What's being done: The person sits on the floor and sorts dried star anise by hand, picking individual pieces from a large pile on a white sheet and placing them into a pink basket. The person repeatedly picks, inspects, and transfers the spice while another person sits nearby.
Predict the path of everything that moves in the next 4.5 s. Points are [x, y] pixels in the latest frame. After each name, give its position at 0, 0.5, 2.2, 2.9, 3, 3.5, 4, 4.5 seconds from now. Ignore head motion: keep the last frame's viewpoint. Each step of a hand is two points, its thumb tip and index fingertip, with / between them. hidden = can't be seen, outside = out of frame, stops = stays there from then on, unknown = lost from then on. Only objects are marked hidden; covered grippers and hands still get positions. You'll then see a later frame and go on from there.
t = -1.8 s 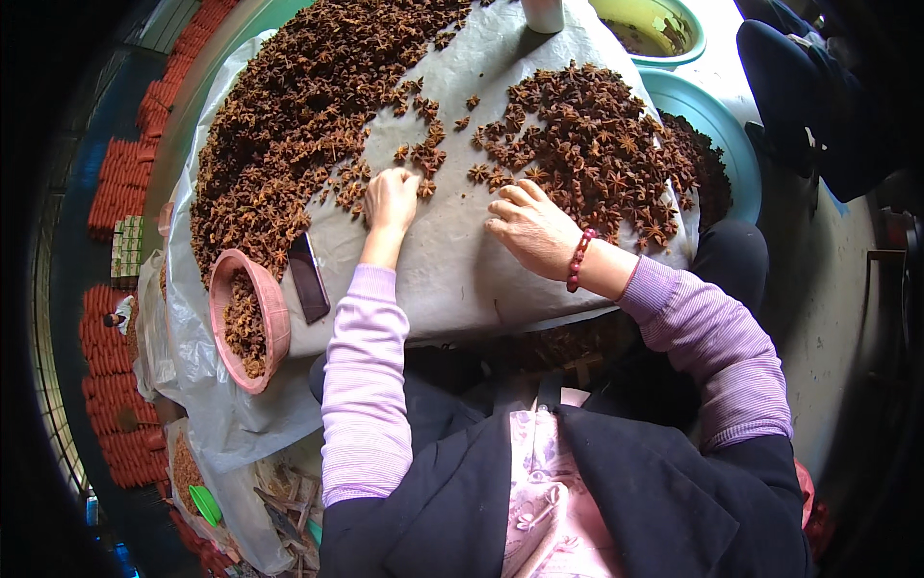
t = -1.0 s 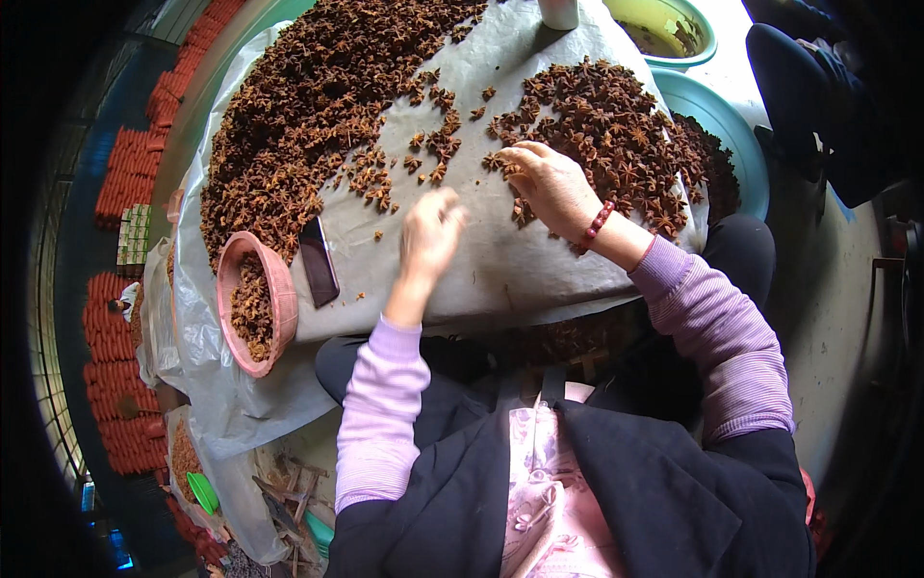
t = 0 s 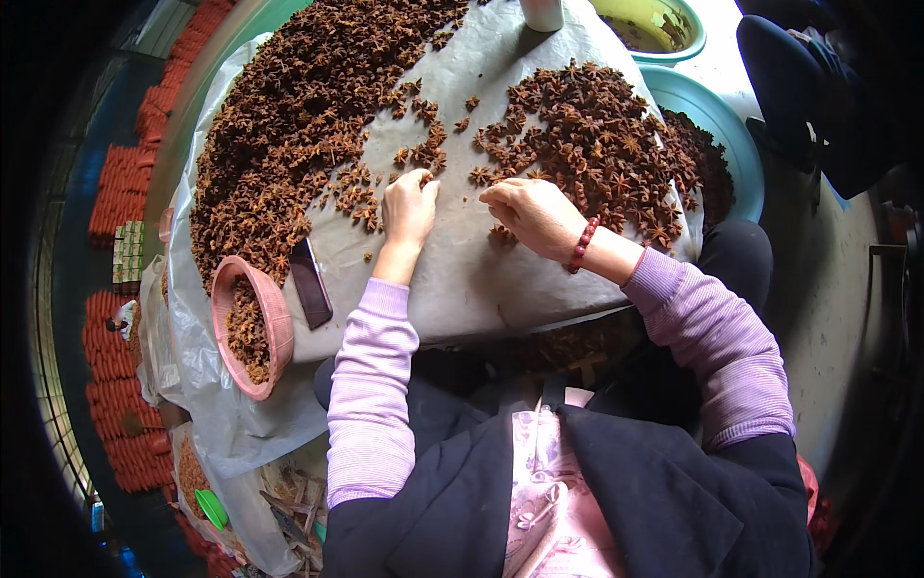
dried star anise piece: [426, 178] [495, 230] hidden hidden hidden hidden hidden hidden
dried star anise piece: hidden [398, 184] [404, 184] [464, 216] [468, 213] [468, 213] hidden hidden
dried star anise piece: hidden hidden hidden hidden hidden [437, 151] [480, 221] [478, 213]
left hand: [435, 180]/[428, 173] [497, 241]/[492, 216] [396, 182]/[395, 178] [470, 259]/[480, 265] [492, 290]/[500, 290] [435, 150]/[428, 150] [479, 226]/[486, 217] [475, 219]/[485, 224]
right hand: [494, 206]/[487, 200] [497, 202]/[499, 209] [496, 287]/[494, 292] [479, 218]/[471, 218] [495, 196]/[485, 188] [508, 193]/[497, 189] [492, 224]/[501, 226] [486, 224]/[483, 213]

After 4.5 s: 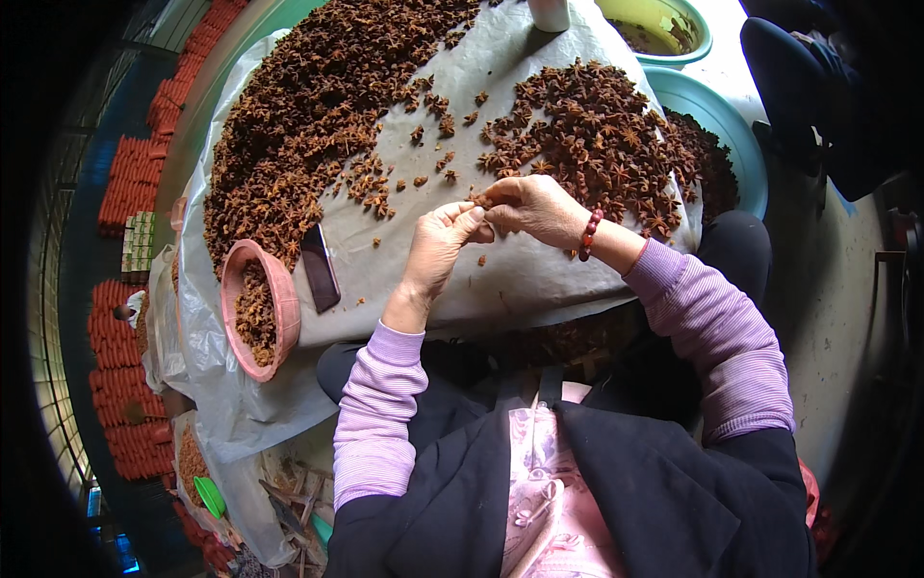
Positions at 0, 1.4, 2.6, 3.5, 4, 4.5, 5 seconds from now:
left hand: [478, 207]/[488, 213] [496, 330]/[495, 309] [433, 307]/[435, 295] [418, 232]/[405, 204] [377, 227]/[377, 219] [350, 219]/[356, 221] [332, 218]/[341, 220]
right hand: [488, 212]/[486, 203] [511, 259]/[493, 247] [393, 35]/[420, 11] [406, 160]/[394, 126] [346, 134]/[338, 109] [370, 180]/[357, 169] [339, 162]/[336, 163]

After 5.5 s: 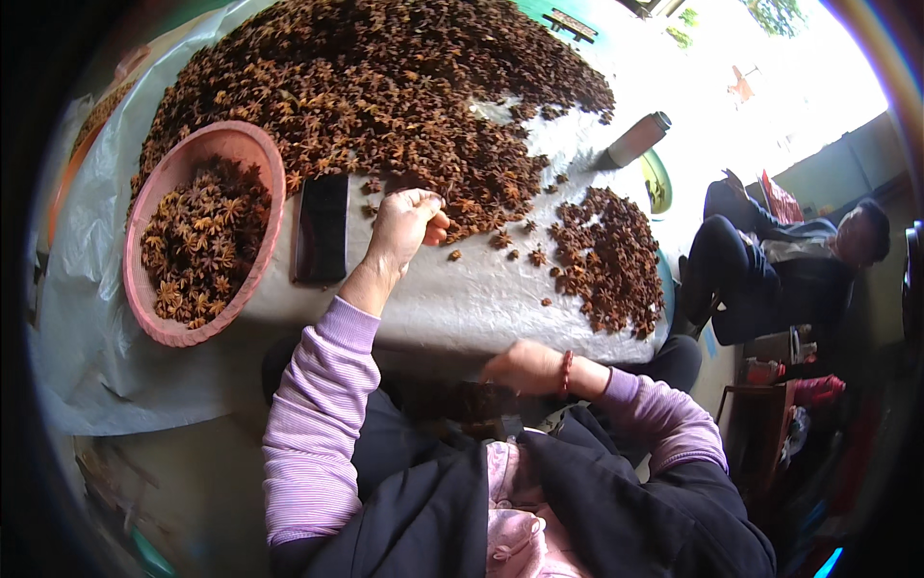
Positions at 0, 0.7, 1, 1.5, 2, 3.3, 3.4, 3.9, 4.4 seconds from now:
dried star anise piece: hidden hidden hidden hidden hidden [501, 259] [508, 260] [514, 285] hidden
left hand: [434, 198]/[441, 208] [536, 331]/[529, 332] [530, 364]/[531, 356] [489, 233]/[480, 212] [482, 256]/[497, 237] [504, 255]/[502, 251] [504, 254]/[503, 252] [512, 352]/[514, 345] [443, 219]/[439, 207]
right hand: [494, 365]/[481, 362] [531, 261]/[529, 270] [527, 200]/[531, 188] [509, 233]/[506, 239] [515, 346]/[514, 359] [495, 272]/[496, 259] [501, 272]/[496, 265] [529, 289]/[529, 271] [515, 290]/[513, 279]

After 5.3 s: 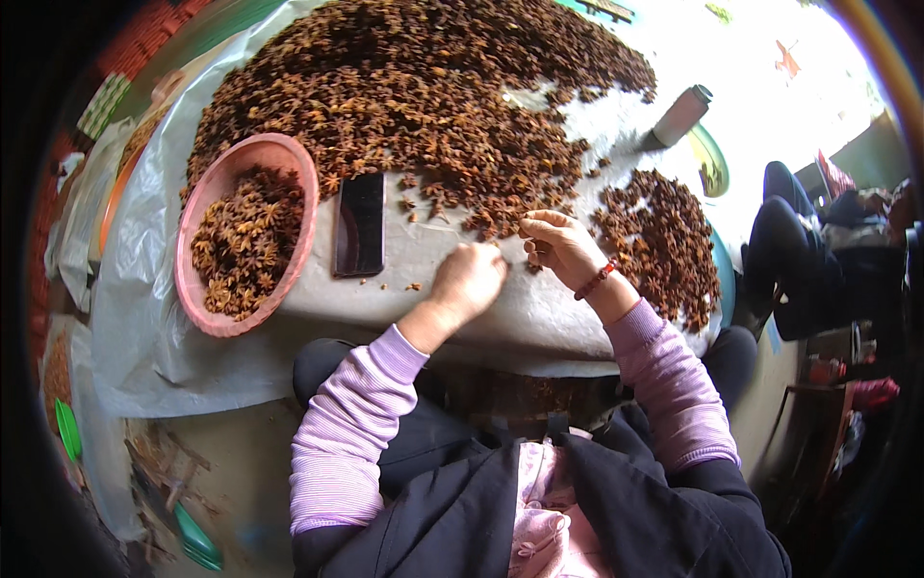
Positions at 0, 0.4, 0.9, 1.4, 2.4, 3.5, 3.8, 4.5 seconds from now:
dried star anise piece: hidden hidden hidden hidden hidden [557, 351] [565, 326] hidden
left hand: [502, 261]/[495, 265] [501, 281]/[498, 283] [476, 222]/[477, 214] [459, 214]/[464, 208] [391, 364]/[401, 339] [551, 361]/[550, 346] [561, 340]/[565, 321] [546, 227]/[544, 223]
right hand: [517, 218]/[512, 216] [433, 161]/[433, 151] [505, 213]/[503, 208] [540, 243]/[537, 234] [488, 415]/[481, 405] [571, 343]/[555, 345] [575, 323]/[560, 324] [613, 248]/[609, 240]

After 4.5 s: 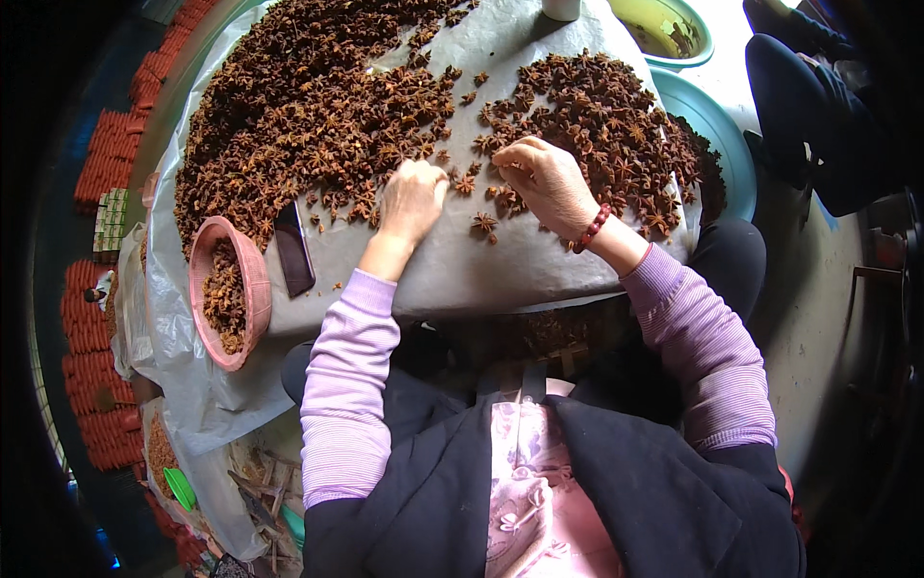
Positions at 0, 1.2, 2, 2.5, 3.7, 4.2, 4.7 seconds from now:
left hand: [442, 179]/[441, 176] [477, 228]/[493, 228] [461, 208]/[463, 205] [399, 186]/[400, 179] [387, 189]/[387, 192] [452, 203]/[458, 205] [451, 223]/[465, 232]
right hand: [504, 177]/[497, 169] [487, 222]/[505, 223] [472, 265]/[477, 259] [478, 264]/[477, 263] [470, 245]/[466, 242] [465, 214]/[464, 216] [466, 212]/[457, 191]

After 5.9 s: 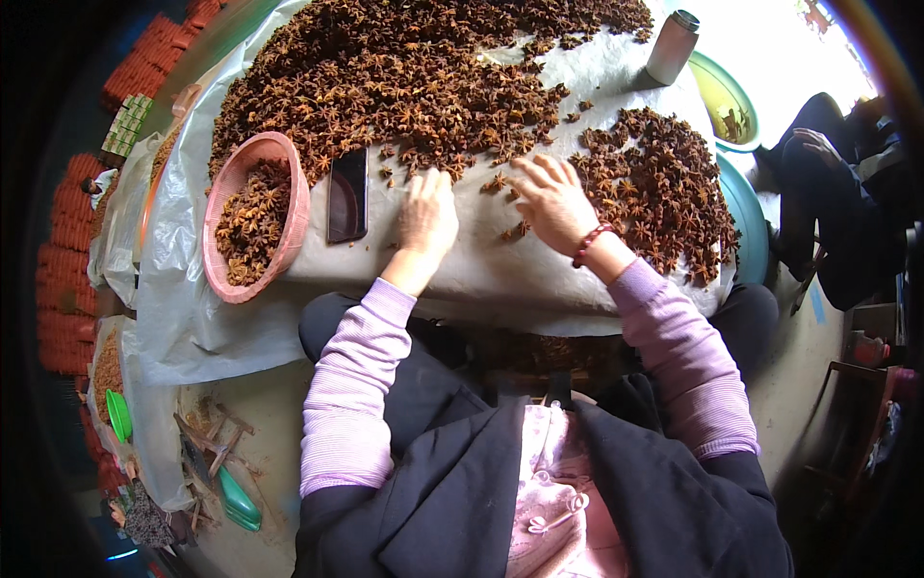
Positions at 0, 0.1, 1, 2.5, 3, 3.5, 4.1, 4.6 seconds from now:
dried star anise piece: hidden hidden hidden [455, 199] [484, 184] hidden hidden hidden
dried star anise piece: hidden hidden hidden hidden hidden hidden [490, 196] [461, 200]
left hand: [449, 194]/[449, 180] [463, 208]/[465, 195] [486, 175]/[488, 171] [456, 209]/[452, 188] [473, 265]/[479, 269] [461, 176]/[467, 170] [472, 208]/[470, 212] [452, 212]/[454, 215]
right hand: [524, 205]/[514, 181] [513, 211]/[503, 188] [496, 183]/[486, 160] [464, 210]/[463, 202] [490, 187]/[487, 176] [507, 188]/[504, 176] [492, 188]/[493, 180] [470, 194]/[471, 192]

